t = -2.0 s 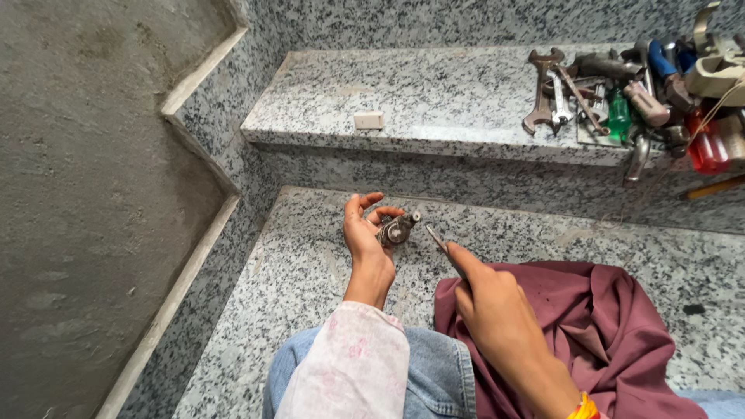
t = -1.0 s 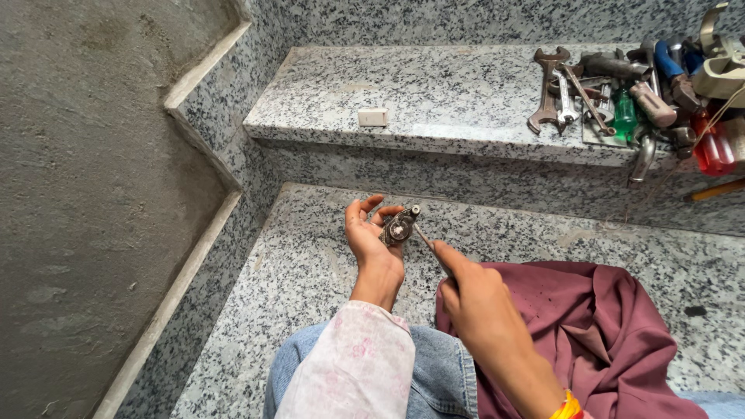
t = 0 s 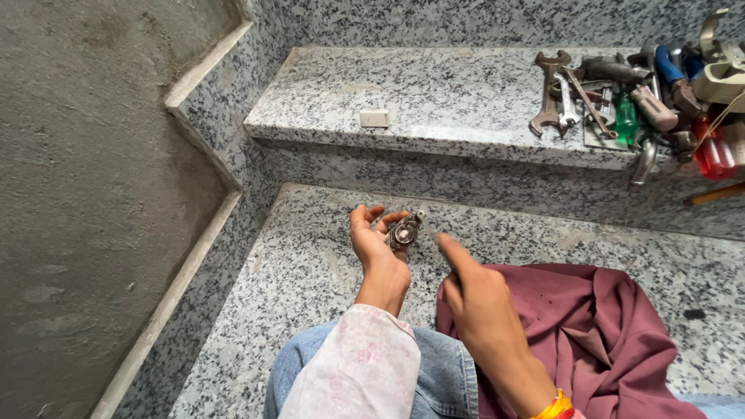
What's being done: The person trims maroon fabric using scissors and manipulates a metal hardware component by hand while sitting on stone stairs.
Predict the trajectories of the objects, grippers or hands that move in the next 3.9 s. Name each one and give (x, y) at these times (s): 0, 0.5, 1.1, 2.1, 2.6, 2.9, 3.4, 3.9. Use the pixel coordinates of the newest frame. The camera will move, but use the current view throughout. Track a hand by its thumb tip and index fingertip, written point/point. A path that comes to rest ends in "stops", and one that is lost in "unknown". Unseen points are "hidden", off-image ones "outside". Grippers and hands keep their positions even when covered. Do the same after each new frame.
small round metal hardware component: (404, 233) (402, 233) (406, 234) (409, 237) (409, 239) (363, 231) (401, 236) (417, 240)
metal scissors with curved handle: (443, 257) (440, 254) (449, 262) (454, 261) (443, 262) (486, 271) (446, 252) (446, 252)
left hand: (359, 209)/(378, 208) (359, 210)/(379, 208) (363, 205)/(383, 208) (365, 204)/(384, 206) (372, 199)/(381, 206) (315, 210)/(324, 219) (360, 207)/(377, 212) (386, 195)/(393, 203)
right hand: (450, 278)/(444, 234) (453, 285)/(445, 246) (461, 283)/(450, 245) (465, 285)/(455, 247) (451, 282)/(443, 249) (492, 289)/(487, 253) (468, 292)/(456, 249) (463, 292)/(456, 254)

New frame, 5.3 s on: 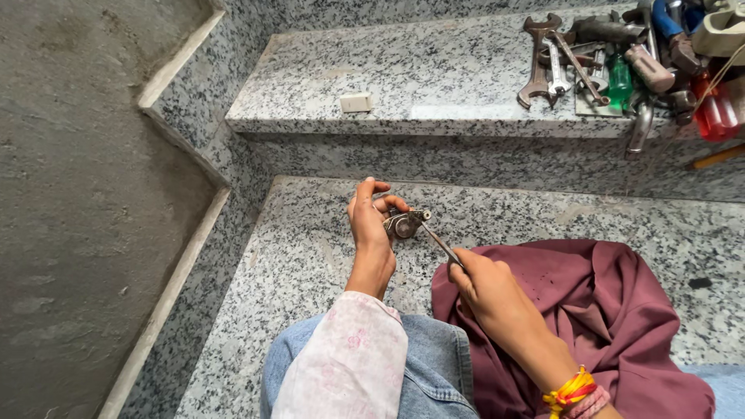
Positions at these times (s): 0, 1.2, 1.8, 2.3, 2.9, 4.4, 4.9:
metal scissors with curved handle: (448, 250) (449, 228) (478, 254) (480, 249) (477, 270) (463, 280) (476, 279)
left hand: (367, 179)/(384, 185) (384, 179)/(389, 187) (364, 179)/(373, 183) (356, 183)/(368, 186) (366, 189)/(382, 193) (381, 188)/(390, 201) (378, 188)/(390, 201)
right hand: (452, 266)/(457, 275) (449, 239)/(457, 248) (466, 247)/(463, 240) (487, 253)/(475, 232) (489, 292)/(487, 269) (474, 311)/(475, 284) (485, 307)/(487, 297)

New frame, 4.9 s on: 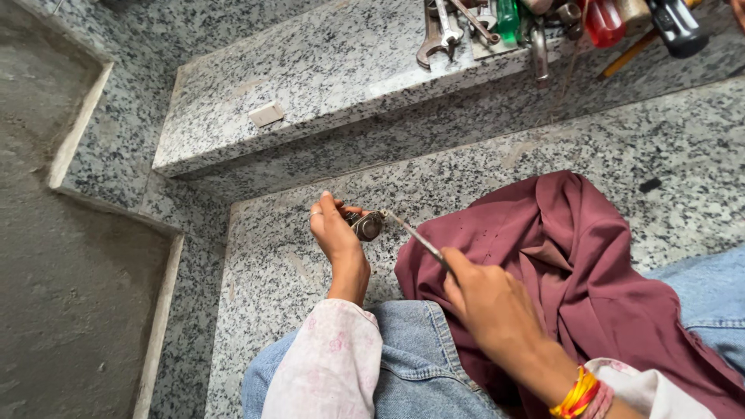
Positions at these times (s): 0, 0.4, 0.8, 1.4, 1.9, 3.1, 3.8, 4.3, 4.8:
small round metal hardware component: (368, 226) (367, 223) (375, 226) (373, 227) (365, 224) (351, 224) (351, 225) (357, 225) (350, 222)
metal scissors with curved handle: (434, 251) (425, 255) (428, 248) (496, 225) (448, 245) (418, 271) (449, 233) (497, 236) (436, 255)
left hand: (322, 194)/(339, 201) (321, 194)/(337, 201) (337, 188)/(351, 200) (331, 190)/(346, 200) (319, 197)/(339, 202) (307, 201)/(328, 206) (304, 199)/(328, 203) (311, 196)/(333, 201) (300, 195)/(323, 199)
right hand: (449, 275)/(450, 264) (441, 282)/(439, 256) (445, 274)/(443, 252) (500, 228)/(478, 236) (450, 259)/(440, 245) (447, 292)/(421, 271) (478, 267)/(454, 222) (495, 243)/(482, 213) (451, 271)/(435, 237)

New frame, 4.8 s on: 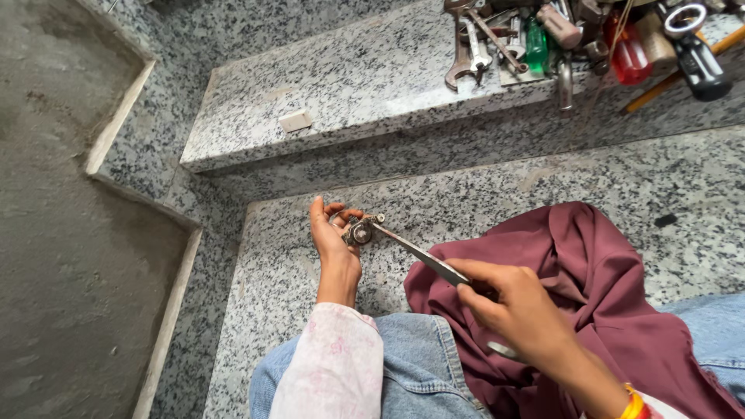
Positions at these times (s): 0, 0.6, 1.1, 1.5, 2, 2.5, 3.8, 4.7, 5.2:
small round metal hardware component: (361, 232) (362, 234) (366, 239) (369, 237) (407, 241) (475, 234) (565, 253) (552, 257) (557, 256)
metal scissors with curved handle: (447, 272) (449, 274) (450, 276) (469, 260) (479, 222) (494, 226) stops
left hand: (315, 201)/(337, 206) (315, 200)/(338, 207) (319, 196)/(343, 205) (326, 197)/(347, 207) (381, 192)/(395, 207) (448, 207)/(467, 218) (554, 245)/(540, 229) (531, 240)/(530, 242) (538, 240)/(537, 238)
right hand: (461, 289)/(448, 254) (460, 292)/(448, 257) (461, 292)/(450, 259) (474, 276)/(470, 250) (476, 264)/(469, 234) (472, 261)/(480, 225) (549, 266)/(550, 234) (545, 273)/(539, 243) (551, 267)/(552, 238)

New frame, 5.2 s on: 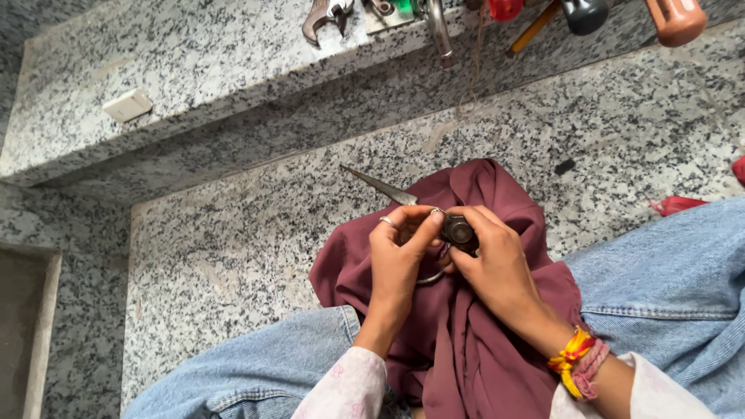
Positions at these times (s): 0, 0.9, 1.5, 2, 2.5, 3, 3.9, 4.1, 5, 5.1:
small round metal hardware component: (458, 230) (488, 208) (543, 198) (643, 178) (602, 185) (543, 224) (588, 243) (570, 258) (518, 205) (525, 204)
metal scissors with curved handle: (403, 198) (403, 198) (423, 199) (455, 134) (470, 136) stops
maroon fabric: (454, 305) (454, 305) (454, 305) (454, 305) (434, 276) (465, 305) (428, 302) (436, 304) (411, 284) (406, 280)
left hand: (436, 218)/(437, 214) (445, 262)/(436, 254) (472, 253)/(449, 258) (532, 154)/(489, 138) (373, 223)/(384, 198) (431, 235)/(416, 225) (535, 189)/(567, 194) (521, 200)/(569, 198) (434, 218)/(479, 187) (420, 215)/(469, 184)
right hand: (453, 243)/(451, 211) (480, 227)/(476, 203) (529, 218)/(529, 193) (619, 192)/(630, 166) (586, 198)/(591, 172) (539, 241)/(522, 195) (547, 245)/(556, 202) (582, 223)/(553, 207) (506, 201)/(513, 193) (540, 175)/(531, 173)

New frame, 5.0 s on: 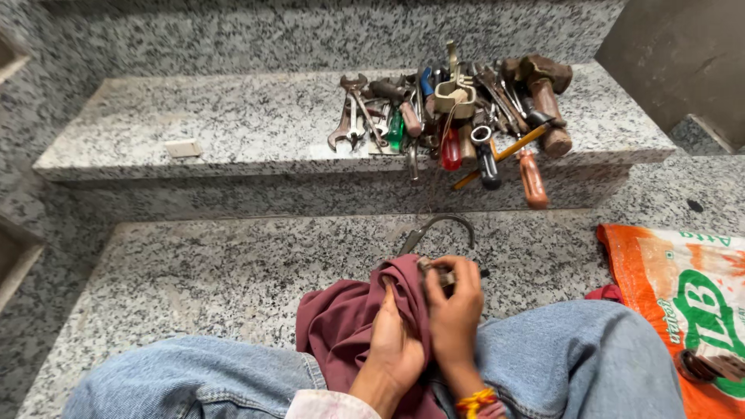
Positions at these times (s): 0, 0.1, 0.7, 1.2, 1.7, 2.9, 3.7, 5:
small round metal hardware component: (440, 276) (445, 281) (413, 287) (460, 277) (420, 280) (442, 271) (456, 298) (432, 312)
maroon fabric: (355, 326) (353, 325) (351, 332) (359, 333) (362, 338) (359, 340) (363, 341) (357, 345)
left hand: (384, 275)/(418, 261) (375, 271)/(412, 258) (363, 266)/(399, 256) (361, 274)/(396, 264) (399, 286)/(416, 282) (384, 281)/(404, 276) (428, 310)/(423, 288) (409, 284)/(419, 265)
right hand: (433, 272)/(438, 268) (457, 263)/(452, 260) (402, 288)/(406, 272) (473, 266)/(459, 250) (434, 269)/(416, 265) (454, 260)/(433, 254) (467, 283)/(452, 280) (437, 307)/(420, 281)

